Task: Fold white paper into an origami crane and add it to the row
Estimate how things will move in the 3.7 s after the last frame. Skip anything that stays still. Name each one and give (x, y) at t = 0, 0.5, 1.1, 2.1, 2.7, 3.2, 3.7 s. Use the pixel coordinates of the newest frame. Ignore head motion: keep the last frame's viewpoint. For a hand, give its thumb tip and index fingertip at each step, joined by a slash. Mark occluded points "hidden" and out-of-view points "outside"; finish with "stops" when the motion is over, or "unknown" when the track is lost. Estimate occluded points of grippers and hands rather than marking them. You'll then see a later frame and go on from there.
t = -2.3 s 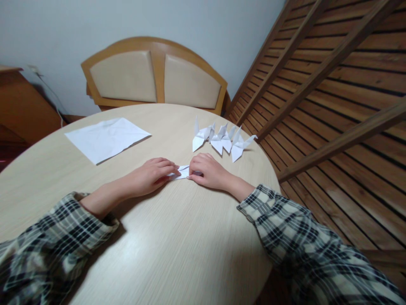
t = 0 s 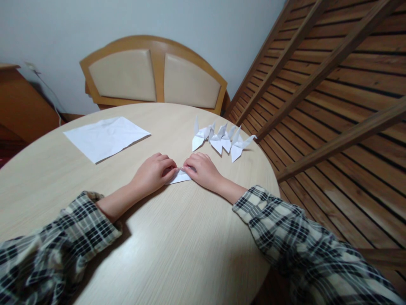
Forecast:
partly folded white paper crane: (181, 175) (182, 173) (182, 173) (183, 148) (182, 158) (180, 161) (184, 158)
left hand: (178, 170)/(176, 171) (183, 176)/(180, 168) (184, 178)/(181, 170) (175, 161)/(168, 144) (184, 165)/(177, 165) (185, 165)/(181, 162) (187, 162)/(181, 161)
right hand: (182, 168)/(185, 169) (181, 171)/(180, 169) (182, 173)/(182, 170) (191, 154)/(198, 155) (184, 159)/(190, 161) (182, 162)/(186, 162) (188, 159)/(189, 155)

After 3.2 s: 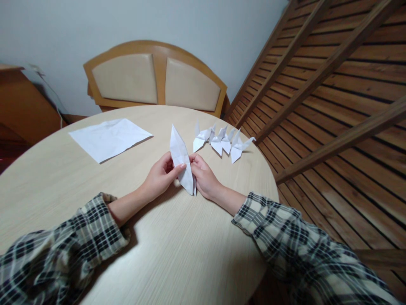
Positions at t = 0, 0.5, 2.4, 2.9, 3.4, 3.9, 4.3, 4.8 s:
partly folded white paper crane: (182, 161) (186, 159) (182, 156) (182, 155) (177, 149) (166, 143) stops
left hand: (187, 165)/(183, 162) (188, 162)/(182, 161) (185, 150)/(185, 153) (186, 151)/(187, 153) (182, 150)/(181, 151) (169, 142)/(168, 145) stops

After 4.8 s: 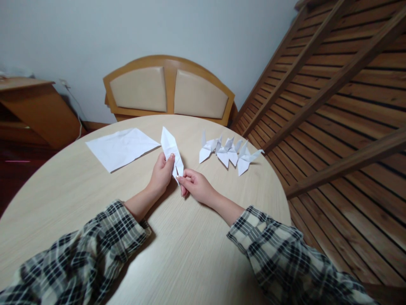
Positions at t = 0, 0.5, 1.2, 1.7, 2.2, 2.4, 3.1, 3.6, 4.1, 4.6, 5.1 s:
partly folded white paper crane: (173, 154) (176, 156) (188, 164) (196, 161) (199, 159) (200, 158) (206, 153) (205, 155) stops
left hand: (175, 155)/(174, 158) (178, 157)/(177, 160) (193, 167)/(194, 172) (200, 178)/(193, 192) (201, 180)/(193, 195) (200, 178)/(193, 194) (197, 176)/(191, 175) (196, 174)/(191, 175) (196, 174)/(190, 172) (197, 175)/(197, 174) (196, 174)/(191, 179)
right hand: (176, 177)/(182, 184) (178, 182)/(183, 190) (190, 165)/(192, 176) (198, 159)/(200, 170) (202, 159)/(205, 171) stops

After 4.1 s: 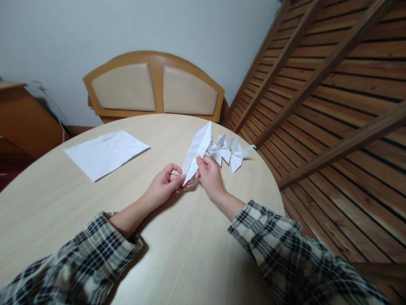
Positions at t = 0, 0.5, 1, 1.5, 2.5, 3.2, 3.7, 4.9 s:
partly folded white paper crane: (197, 154) (196, 153) (194, 155) (193, 157) (196, 154) (200, 152) (197, 153) (187, 160)
left hand: (188, 176)/(181, 174) (189, 177)/(190, 175) (188, 176)/(183, 181) (186, 171)/(180, 179) (185, 171)/(184, 177) (186, 171)/(184, 181) (185, 171)/(186, 181) (181, 171)/(181, 176)
right hand: (197, 157)/(198, 167) (196, 157)/(198, 168) (195, 157)/(196, 169) (190, 159)/(192, 169) (194, 157)/(195, 169) (198, 154)/(199, 167) (196, 156)/(198, 169) (188, 162)/(190, 173)

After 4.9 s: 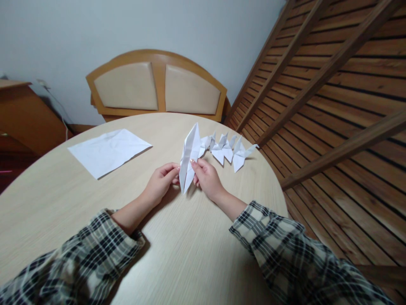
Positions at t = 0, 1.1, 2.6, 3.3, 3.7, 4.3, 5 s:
partly folded white paper crane: (189, 158) (185, 168) (185, 173) (182, 179) (181, 181) (182, 188) (182, 190)
left hand: (183, 169)/(183, 174) (182, 170)/(181, 180) (188, 172)/(190, 187) (185, 171)/(189, 185) (184, 170)/(188, 182) (187, 175)/(186, 190) (189, 175)/(188, 187)
right hand: (191, 160)/(192, 171) (181, 168)/(181, 173) (186, 165)/(189, 177) (184, 166)/(190, 181) (184, 168)/(190, 181) (184, 166)/(189, 180) (187, 164)/(189, 179)

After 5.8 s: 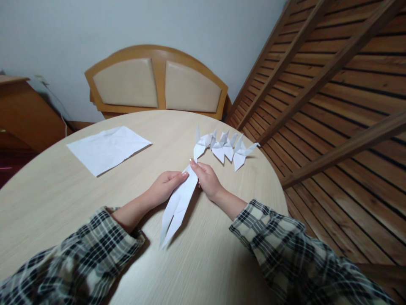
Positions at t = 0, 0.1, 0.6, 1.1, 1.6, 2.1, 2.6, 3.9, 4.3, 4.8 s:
partly folded white paper crane: (182, 191) (182, 192) (186, 185) (183, 176) (187, 171) (185, 168) stops
left hand: (190, 175)/(182, 190) (190, 175)/(182, 190) (192, 176)/(183, 189) (183, 166)/(180, 178) (185, 169)/(184, 180) (183, 166)/(180, 177) (187, 170)/(185, 179) (185, 169)/(188, 167) (184, 171)/(185, 171) (183, 171)/(186, 169)
right hand: (189, 161)/(193, 177) (190, 159)/(194, 175) (196, 154)/(197, 169) (185, 164)/(190, 178) (190, 159)/(192, 172) (187, 162)/(189, 174) (186, 163)/(190, 164) (187, 167)/(186, 162) (190, 167)/(186, 166) (192, 169)/(184, 170)

